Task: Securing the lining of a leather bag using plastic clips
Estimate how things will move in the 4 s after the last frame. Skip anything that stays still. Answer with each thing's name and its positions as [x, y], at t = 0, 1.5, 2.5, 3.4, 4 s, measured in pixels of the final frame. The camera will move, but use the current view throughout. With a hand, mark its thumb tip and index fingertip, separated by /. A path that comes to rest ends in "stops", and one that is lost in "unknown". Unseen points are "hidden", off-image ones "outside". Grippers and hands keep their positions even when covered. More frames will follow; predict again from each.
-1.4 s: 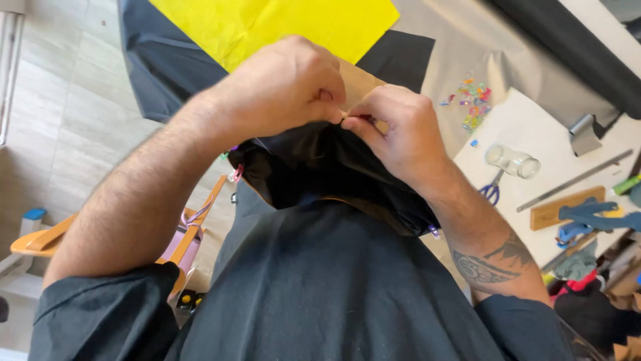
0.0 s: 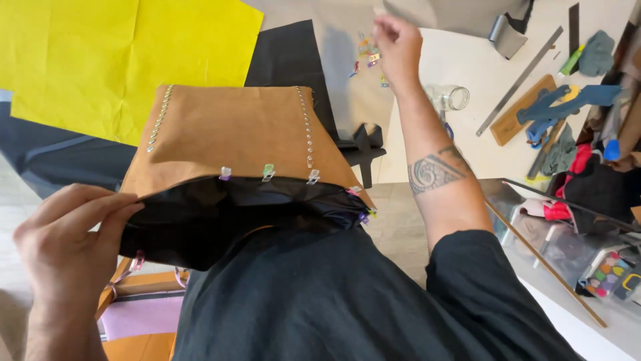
tan leather bag with black lining: [245, 178] [170, 206] [247, 165] [226, 164] [191, 187]
red plastic clip: [379, 14] [117, 186] hidden hidden hidden
blue plastic clip: hidden hidden hidden [299, 44] [184, 176]
left hand: [129, 189]/[133, 198] [136, 182]/[138, 182] [191, 185]/[184, 184] [195, 179]/[178, 181] [195, 175]/[176, 179]
right hand: [371, 34]/[368, 27] [128, 171]/[117, 174] [201, 180]/[204, 175] [309, 43]/[293, 38] [189, 175]/[182, 154]

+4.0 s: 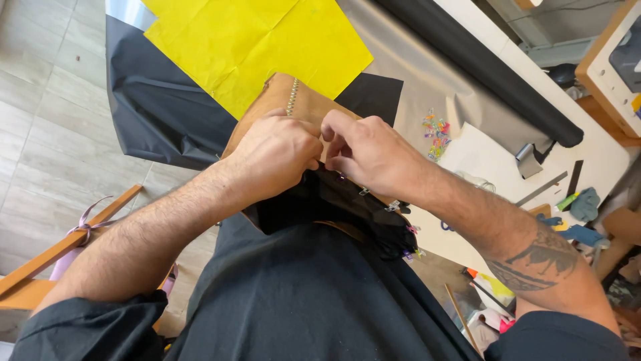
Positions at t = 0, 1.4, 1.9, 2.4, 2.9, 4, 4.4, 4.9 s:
tan leather bag with black lining: [316, 175] [338, 170] [335, 176] [296, 179] [288, 181] [325, 162] [348, 150] [392, 107]
light purple plastic clip: hidden [321, 183] [349, 166] hidden hidden hidden hidden hidden
red plastic clip: hidden [301, 178] [333, 157] hidden hidden hidden hidden hidden
blue plastic clip: [322, 164] [256, 174] [276, 159] hidden hidden [307, 117] [328, 68] [545, 39]
purple plastic clip: hidden hidden [430, 115] [255, 155] [252, 148] [273, 124] [295, 78] [376, 161]
left hand: [317, 167]/[302, 164] [241, 169]/[241, 159] [257, 164]/[249, 155] [253, 153]/[247, 150] [255, 154]/[251, 151] [270, 159]/[217, 119] [280, 180]/[271, 198] outside/[346, 0]
right hand: [324, 166]/[331, 148] [422, 129]/[424, 127] [439, 93]/[445, 92] [267, 153]/[280, 151] [258, 144]/[267, 140] [354, 110]/[355, 110] [377, 64]/[382, 72] [490, 112]/[502, 119]

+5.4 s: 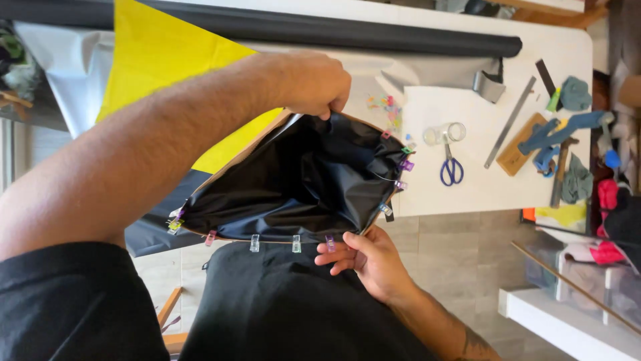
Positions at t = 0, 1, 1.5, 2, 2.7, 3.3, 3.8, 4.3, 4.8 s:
tan leather bag with black lining: [295, 180] [386, 148] [353, 163] [347, 166] [336, 156] [322, 155] [321, 162] [341, 155] [338, 152]
light purple plastic clip: [330, 244] [419, 190] [385, 201] [383, 203] [387, 200] [374, 195] [376, 197] [384, 193] [381, 196]
red plastic clip: hidden [431, 190] [399, 200] [398, 199] [401, 196] [388, 189] [390, 191] [399, 189] [396, 192]
blue plastic clip: [386, 210] [448, 171] [420, 174] [421, 171] [423, 169] [409, 161] [410, 160] [418, 159] [413, 163]
purple plastic clip: [401, 186] [448, 155] [425, 154] hidden hidden hidden hidden [421, 139] [417, 143]
green plastic clip: hidden [401, 132] [439, 104] [381, 123] hidden hidden hidden [370, 108] [363, 112]
left hand: [319, 115]/[318, 109] [382, 134]/[376, 126] [372, 139]/[360, 136] [362, 138]/[353, 134] [319, 125]/[304, 131] [265, 153]/[264, 165] [301, 123]/[288, 124] [288, 108]/[288, 116] [284, 113]/[284, 116]
right hand: [344, 234]/[332, 249] [399, 132]/[403, 131] [445, 103]/[437, 96] [397, 118]/[399, 121] [361, 132]/[359, 110] [318, 114]/[324, 113] [307, 107]/[310, 107] [435, 51]/[441, 50] [397, 122]/[398, 119]

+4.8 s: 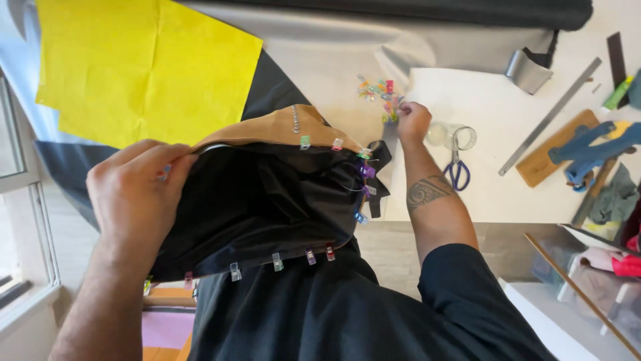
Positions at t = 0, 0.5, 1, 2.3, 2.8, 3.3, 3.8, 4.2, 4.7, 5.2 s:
tan leather bag with black lining: [265, 196] [250, 198] [230, 201] [255, 210] [262, 199] [245, 197] [229, 210] [207, 217] [194, 225] [238, 204]
light purple plastic clip: [311, 258] [304, 260] [289, 259] [309, 264] [312, 260] [299, 260] [285, 267] [267, 272] [258, 276] [288, 263]
red plastic clip: [330, 254] [322, 257] [306, 255] [328, 260] [330, 256] [316, 256] [300, 263] [280, 268] [271, 274] [305, 259]
blue plastic clip: [360, 218] [353, 220] [336, 223] [361, 227] [361, 223] [349, 224] [327, 233] [304, 240] [321, 232] [336, 225]
purple plastic clip: [371, 191] [361, 193] hidden [372, 201] [372, 198] [359, 198] hidden hidden hidden [344, 198]
green plastic clip: [306, 142] [304, 141] hidden [316, 155] [312, 154] [310, 151] hidden hidden hidden [297, 149]
yellow plastic clip: hidden [420, 58] [282, 139] [271, 155] [266, 154] [270, 147] [255, 152] [241, 157] [250, 149] [259, 142]
green plastic clip: hidden hidden hidden hidden [396, 101] [419, 44] [206, 163] [200, 160] [206, 156] [211, 153]
left hand: [190, 148]/[188, 154] [191, 151]/[198, 138] [175, 147]/[201, 132] [200, 168]/[206, 160] [198, 167]/[203, 160] [199, 160]/[210, 151] [196, 162]/[208, 154] [191, 164]/[196, 155] [172, 212]/[140, 208] [142, 189]/[145, 192]
right hand: [399, 110]/[400, 106] [422, 55]/[425, 50] [291, 141]/[307, 149] [429, 26]/[426, 27] [394, 103]/[398, 103] [425, 37]/[426, 34] [212, 150]/[214, 166] [206, 151]/[197, 155] [170, 171]/[172, 164] [358, 26]/[363, 28]

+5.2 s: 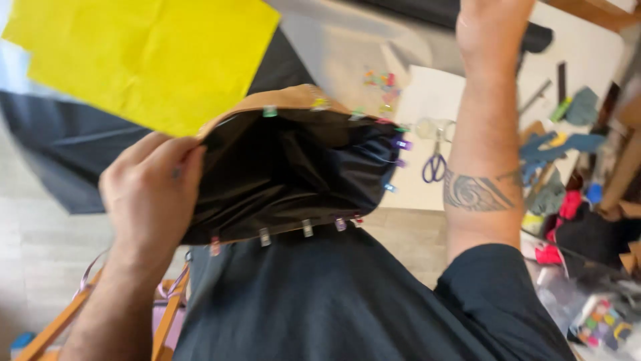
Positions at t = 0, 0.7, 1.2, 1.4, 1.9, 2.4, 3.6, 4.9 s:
tan leather bag with black lining: [290, 165] [290, 158] [268, 168] [267, 167] [263, 170] [240, 179] [242, 185] [236, 189]
light purple plastic clip: [340, 224] [339, 220] [328, 221] [323, 222] [316, 227] [298, 234] [307, 235] [304, 231]
red plastic clip: [358, 220] [357, 216] [346, 218] [341, 219] [333, 225] [313, 232] [321, 233] [319, 230]
blue plastic clip: [391, 188] [391, 182] [377, 187] [370, 188] [362, 194] hidden hidden [343, 202]
purple plastic clip: [401, 162] [400, 156] [388, 162] [381, 164] [372, 170] hidden hidden hidden
green plastic clip: [358, 114] [350, 104] [348, 109] [343, 108] [334, 115] hidden hidden hidden
yellow plastic clip: [319, 104] [308, 93] [311, 99] [307, 97] [303, 100] hidden hidden hidden
green plastic clip: [269, 111] [257, 101] [264, 104] [263, 102] [259, 104] hidden hidden hidden
blue plastic clip: hidden hidden hidden hidden [443, 5] [217, 112] hidden hidden
left hand: [195, 142]/[198, 146] [189, 145]/[190, 142] [186, 142]/[184, 144] [191, 139]/[187, 145] [182, 142]/[188, 148] [180, 146]/[184, 155] [173, 165]/[155, 158] [146, 194]/[152, 203]
right hand: [416, 7]/[418, 10] [392, 85]/[397, 80] [428, 63]/[430, 61] [424, 79]/[429, 76] outside [224, 101]/[251, 115] [195, 126]/[211, 119] [194, 116]/[209, 107]

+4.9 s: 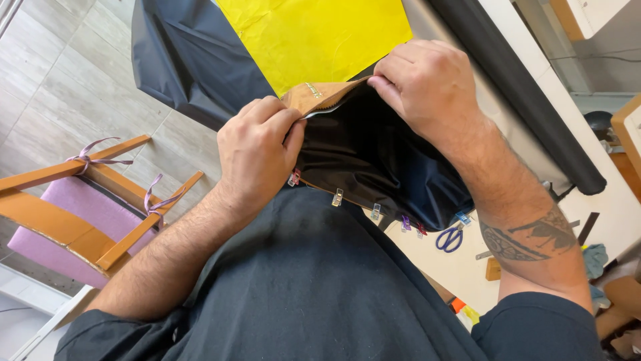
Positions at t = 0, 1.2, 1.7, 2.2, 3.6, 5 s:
tan leather bag with black lining: [366, 155] [404, 148] [353, 143] [406, 143] [391, 143] [382, 132]
light purple plastic clip: [406, 223] [415, 223] [361, 219] [414, 220] [400, 218] [398, 207]
red plastic clip: [422, 230] [433, 230] [378, 227] [433, 228] [418, 224] [416, 213]
blue plastic clip: [464, 218] [479, 217] [419, 212] [481, 216] [461, 211] [459, 198]
purple plastic clip: hidden [501, 200] [440, 194] [505, 198] [482, 193] [481, 182]
green plastic clip: hidden [491, 134] [427, 117] [498, 126] [473, 121] hidden
yellow plastic clip: hidden [472, 101] [403, 84] [476, 92] [450, 88] hidden
green plastic clip: hidden [433, 81] [367, 62] [436, 68] [411, 66] hidden
blue plastic clip: hidden [397, 76] [337, 58] [400, 64] [378, 61] hidden
left hand: [300, 114]/[296, 124] [330, 97]/[320, 105] [286, 88]/[283, 87] [326, 91]/[321, 94] [348, 75]/[340, 78] [357, 75]/[333, 84]

